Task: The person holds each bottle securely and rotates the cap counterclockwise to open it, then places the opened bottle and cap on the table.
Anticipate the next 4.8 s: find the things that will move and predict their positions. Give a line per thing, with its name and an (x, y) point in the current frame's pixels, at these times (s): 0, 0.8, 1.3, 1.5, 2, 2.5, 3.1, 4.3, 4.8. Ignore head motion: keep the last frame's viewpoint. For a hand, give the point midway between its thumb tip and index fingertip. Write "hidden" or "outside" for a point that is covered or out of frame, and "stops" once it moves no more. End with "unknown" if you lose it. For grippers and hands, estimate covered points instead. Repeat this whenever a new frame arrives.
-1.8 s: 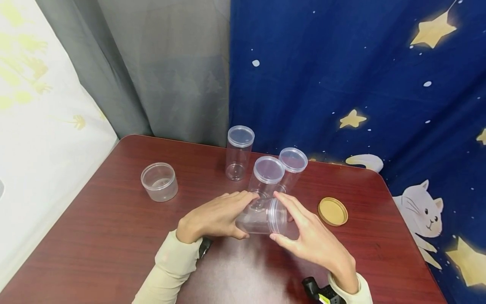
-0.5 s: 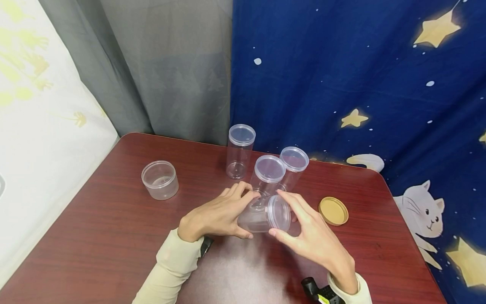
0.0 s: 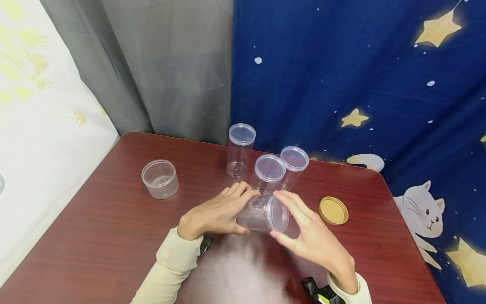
tall clear plastic jar: (257, 214) (246, 194) (235, 178) (228, 172) (218, 165) (213, 164) (204, 161) (193, 159) (193, 159)
clear plastic lid: (278, 214) (290, 206) (297, 205) (299, 205) (302, 204) (303, 207) (302, 210) (297, 208) (296, 208)
left hand: (250, 214) (238, 197) (227, 182) (221, 176) (212, 167) (207, 164) (197, 161) (184, 157) (217, 157)
right hand: (269, 214) (281, 206) (288, 202) (288, 202) (294, 203) (296, 206) (296, 208) (291, 207) (290, 207)

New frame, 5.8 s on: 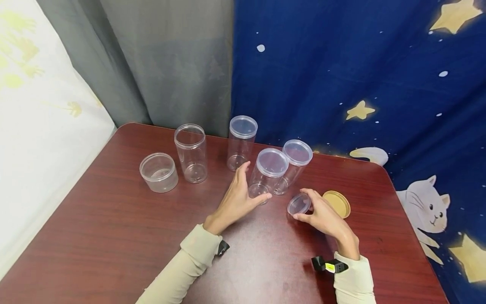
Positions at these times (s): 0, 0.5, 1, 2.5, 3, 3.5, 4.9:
tall clear plastic jar: (266, 178) (266, 177) (266, 176) (273, 188) (276, 194) (280, 198) (275, 202)
clear plastic lid: (273, 162) (272, 162) (271, 163) (286, 181) (289, 189) (298, 197) (294, 201)
left hand: (254, 179) (257, 177) (258, 179) (264, 194) (269, 195) (272, 198) (269, 203)
right hand: (293, 204) (296, 205) (296, 205) (296, 207) (298, 195) (291, 192) (280, 203)

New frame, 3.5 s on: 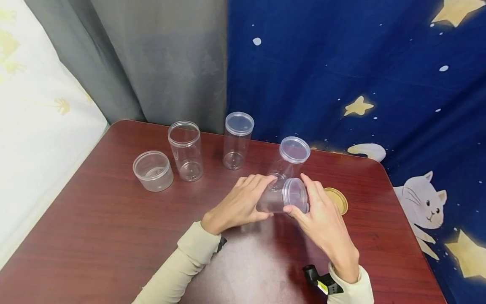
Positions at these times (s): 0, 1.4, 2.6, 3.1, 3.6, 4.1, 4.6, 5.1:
tall clear plastic jar: (277, 197) (272, 201) stops
clear plastic lid: (296, 196) (292, 200) stops
right hand: (288, 191) (278, 202) (281, 199) (281, 202) (279, 204) (278, 207) (282, 198) (279, 205)

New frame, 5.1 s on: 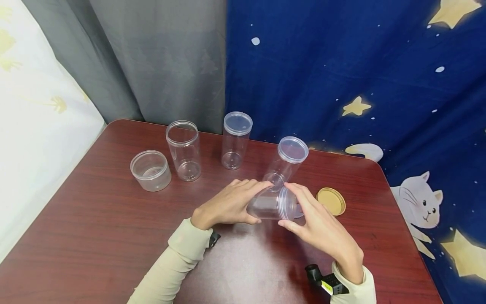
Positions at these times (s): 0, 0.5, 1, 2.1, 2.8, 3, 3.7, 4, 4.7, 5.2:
right hand: (277, 204) (279, 205) (284, 194) (275, 199) (282, 196) (282, 198) (277, 204) (276, 206) (278, 209) (279, 202)

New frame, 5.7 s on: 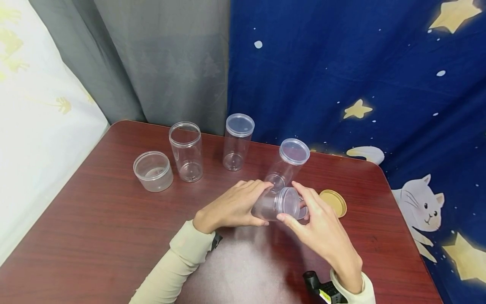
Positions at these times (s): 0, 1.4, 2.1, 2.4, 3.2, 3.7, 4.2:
tall clear plastic jar: (271, 203) (266, 192) (258, 180) (246, 170) (227, 172) (222, 173) (219, 175)
clear plastic lid: (289, 203) (300, 195) (306, 187) (308, 185) (307, 184) (304, 187) (303, 186)
left hand: (266, 204) (262, 192) (253, 183) (239, 174) (224, 172) (219, 176) (218, 176)
right hand: (282, 200) (294, 193) (300, 185) stops

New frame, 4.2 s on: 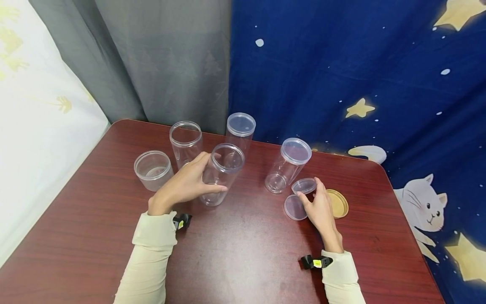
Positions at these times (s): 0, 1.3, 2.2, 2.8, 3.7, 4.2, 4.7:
left hand: (219, 176) (207, 168) (212, 158) (254, 163) (278, 171) (283, 163) (280, 169)

